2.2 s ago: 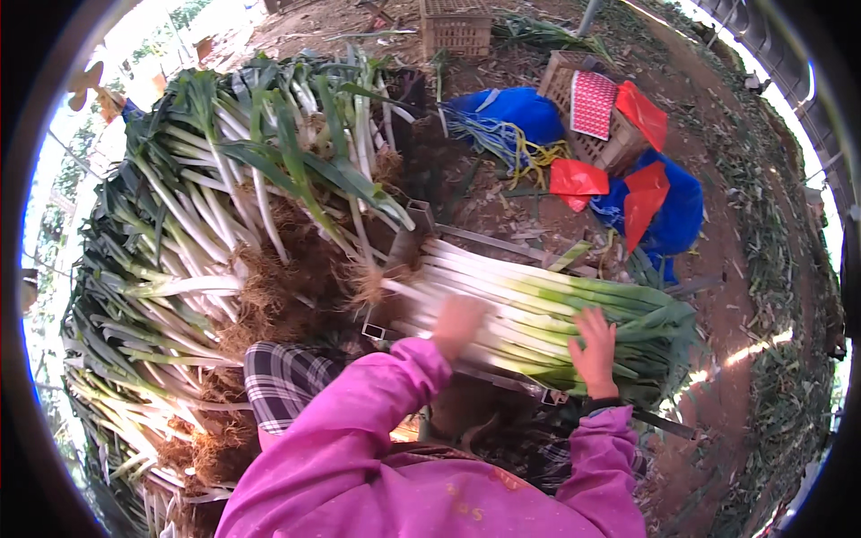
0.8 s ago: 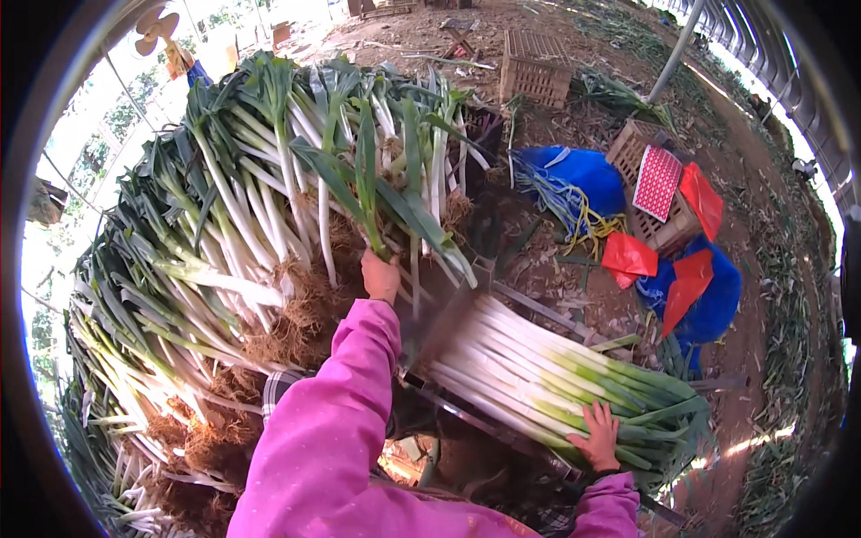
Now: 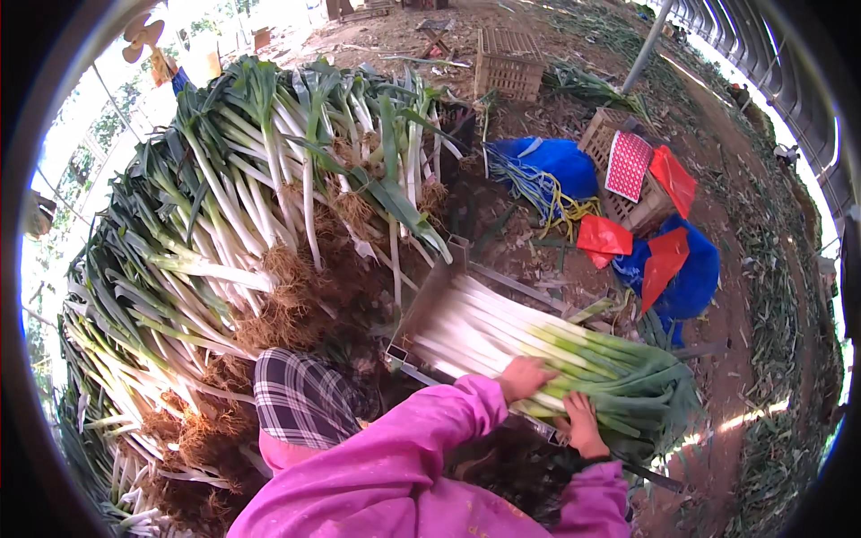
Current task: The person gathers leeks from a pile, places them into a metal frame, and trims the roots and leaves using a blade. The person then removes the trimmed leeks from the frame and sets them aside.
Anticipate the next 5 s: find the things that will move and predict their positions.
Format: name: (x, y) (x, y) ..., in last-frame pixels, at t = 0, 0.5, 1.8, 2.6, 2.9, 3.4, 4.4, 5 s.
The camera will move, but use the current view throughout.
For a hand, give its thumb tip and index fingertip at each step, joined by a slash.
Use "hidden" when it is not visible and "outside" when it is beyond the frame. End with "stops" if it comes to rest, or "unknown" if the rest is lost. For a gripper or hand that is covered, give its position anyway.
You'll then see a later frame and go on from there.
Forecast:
slender white leek: (394, 249) (404, 234) (524, 350) hidden hidden hidden hidden hidden
leek with broad blue-green leaves: (430, 237) (430, 237) (430, 237) (463, 121) (611, 339) (571, 375) hidden hidden
bunch of long leeks: hidden hidden hidden hidden hidden hidden (393, 234) (339, 191)
left hand: (545, 382)/(560, 366) (408, 244)/(395, 238) (520, 351)/(532, 344) (460, 138)/(454, 130) (641, 376)/(678, 357) (586, 395)/(608, 382) (411, 254)/(404, 253) (339, 214)/(329, 215)
right hand: (555, 418)/(564, 397) (563, 404)/(580, 382) (579, 393)/(591, 374) (567, 394)/(590, 368) (695, 406)/(686, 341) (707, 439)/(709, 436) (606, 393)/(617, 380) (602, 351)/(618, 331)

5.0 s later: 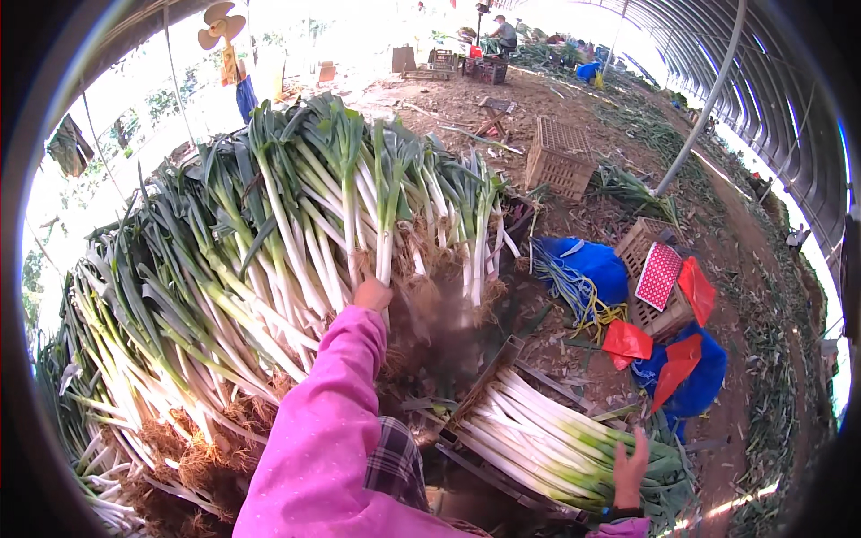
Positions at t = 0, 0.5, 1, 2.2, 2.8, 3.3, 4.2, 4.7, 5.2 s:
bunch of long leeks: (383, 258) (455, 273) (446, 271) (421, 306) (610, 432) (577, 443) (562, 433) stops
small bunch of rooted leeks: (475, 249) (475, 249) (475, 249) (475, 249) (475, 249) (475, 249) (479, 243) (480, 234) (482, 318)
left hand: (380, 282)/(369, 279) (399, 252)/(385, 249) (348, 254)/(344, 257) (440, 332)/(439, 326) (566, 414)/(589, 397) (527, 426)/(538, 416) (488, 271)/(459, 265) (477, 265)/(459, 264) (455, 384)/(443, 363)
right hand: (612, 440)/(628, 423) (443, 327)/(434, 325) (429, 321)/(425, 308) (421, 352)/(408, 351) (664, 456)/(643, 441) (622, 449)/(631, 447) (608, 466)/(622, 461) (609, 461)/(623, 457) (522, 320)/(488, 311)

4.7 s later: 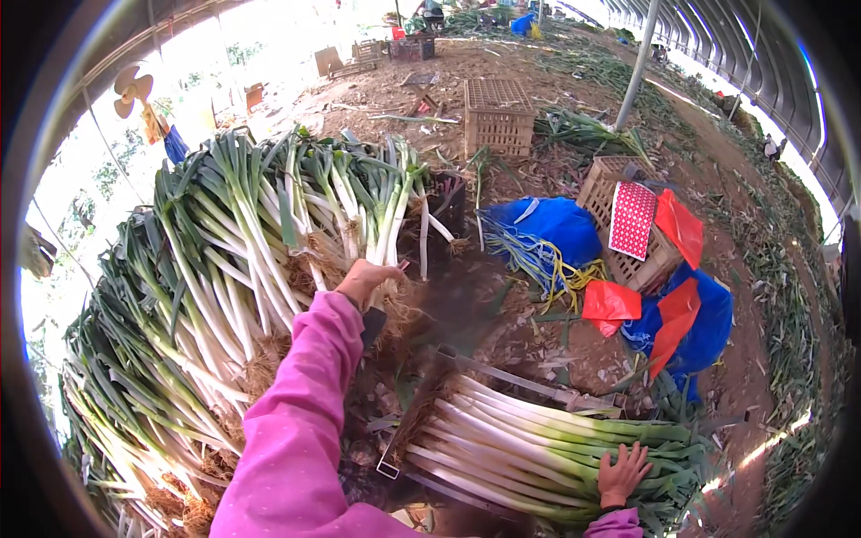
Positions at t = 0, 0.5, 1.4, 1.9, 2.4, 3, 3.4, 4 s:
small bunch of rooted leeks: (383, 235) (356, 357) (550, 451) (552, 445) (558, 448) (579, 447) (579, 447) hidden
thin leek with short leaves: (424, 229) (424, 229) (424, 229) (424, 229) (424, 229) (424, 229) (424, 229) (414, 214)
left hand: (390, 270)/(375, 272) (340, 436)/(336, 409) (458, 419)/(468, 409) (453, 417)/(460, 401) (452, 417)/(460, 395) (469, 420)/(475, 404) (471, 424)/(477, 410) (422, 253)/(413, 249)
right hand: (604, 452)/(620, 443) (426, 337)/(395, 329) (634, 486)/(599, 490) (633, 489)/(635, 502) (705, 462)/(704, 455) (704, 479)/(706, 477) (612, 442)/(622, 423) (571, 469)/(587, 449)

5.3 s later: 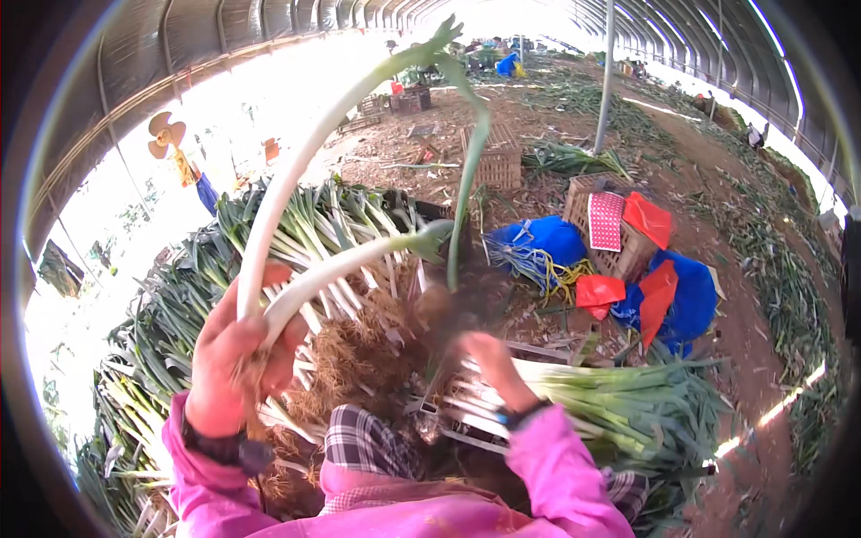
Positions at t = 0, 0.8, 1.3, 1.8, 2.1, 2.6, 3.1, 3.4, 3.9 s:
thin leek with short leaves: (352, 258) (558, 383) (577, 378) hidden hidden hidden hidden hidden hidden
long leek with trailing leaves: (323, 132) (700, 425) (777, 436) (741, 362) (607, 374) (585, 371) (572, 376) stops
left hand: (262, 313)/(283, 269) (483, 383)/(487, 375) (507, 357)/(503, 353) (633, 396)/(654, 363) (546, 369)/(551, 358) (521, 364)/(526, 355) (507, 365)/(509, 359) (515, 378)/(511, 373) (504, 363)/(501, 357)
right hand: (480, 335)/(471, 335) (773, 389)/(768, 394) unknown

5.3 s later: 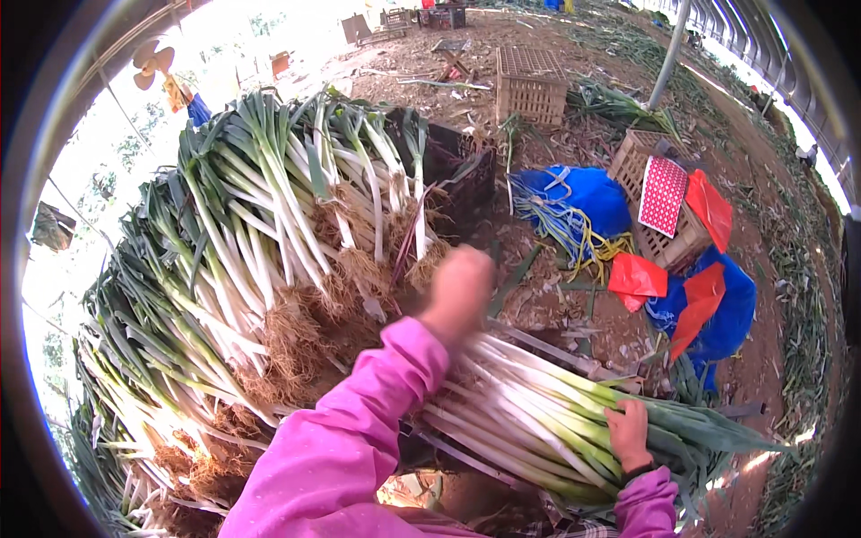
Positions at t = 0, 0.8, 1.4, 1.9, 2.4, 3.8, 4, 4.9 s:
single curved leek: (418, 188) (646, 327) (553, 398) hidden hidden hidden hidden hidden
thick leek with short top: hidden hidden hidden hidden (458, 134) (472, 251) (559, 360) (551, 392)
left hand: (479, 268)/(476, 267) (471, 445)/(499, 396) (460, 355)/(458, 354) (456, 164)/(457, 159) (460, 133)/(454, 139) (238, 149)/(261, 162) (380, 257)/(398, 268) (383, 176)/(383, 170)
right hand: (609, 418)/(608, 411) (594, 418)/(601, 399) (602, 425)/(621, 399) (589, 437)/(602, 415) (593, 440)/(601, 424) (613, 422)/(648, 397) (628, 418)/(649, 389) (547, 435)/(571, 391)

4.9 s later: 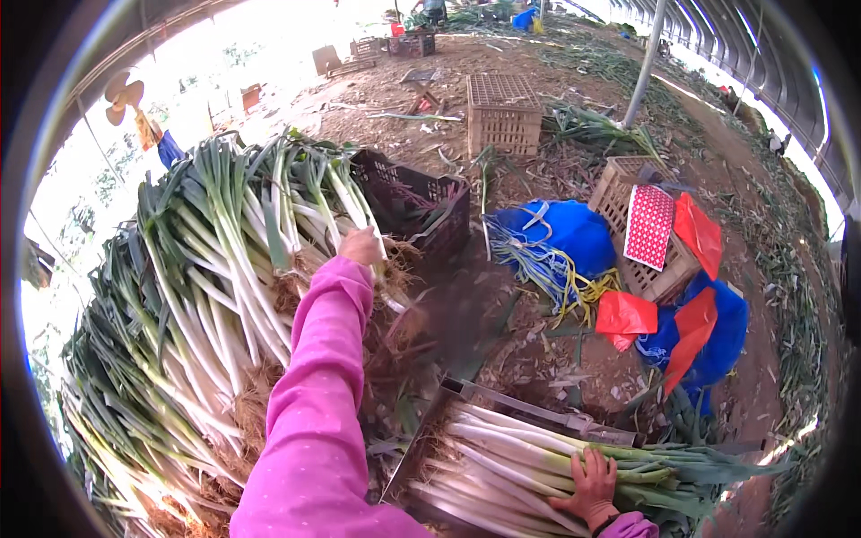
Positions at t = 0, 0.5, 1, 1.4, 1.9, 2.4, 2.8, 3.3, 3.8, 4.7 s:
bunch of thick leeks: (352, 208) (352, 208) (365, 214) (300, 233) (336, 523) (599, 525) (595, 481) (614, 494) (556, 523) (564, 535)
left hand: (369, 232)/(369, 225) (364, 242)/(364, 226) (398, 255)/(366, 229) (251, 278)/(257, 256) outside (386, 524)/(393, 510) (502, 462)/(512, 437) (534, 499)/(539, 483) (470, 502)/(478, 489) (472, 507)/(485, 496)
right hand: (551, 495)/(575, 453) (552, 501)/(577, 458) (551, 500)/(577, 458) (549, 486)/(578, 443) (422, 456)/(374, 428) outside/(671, 490) (620, 509)/(608, 503) (685, 521)/(668, 508) (620, 532)/(609, 523) outside

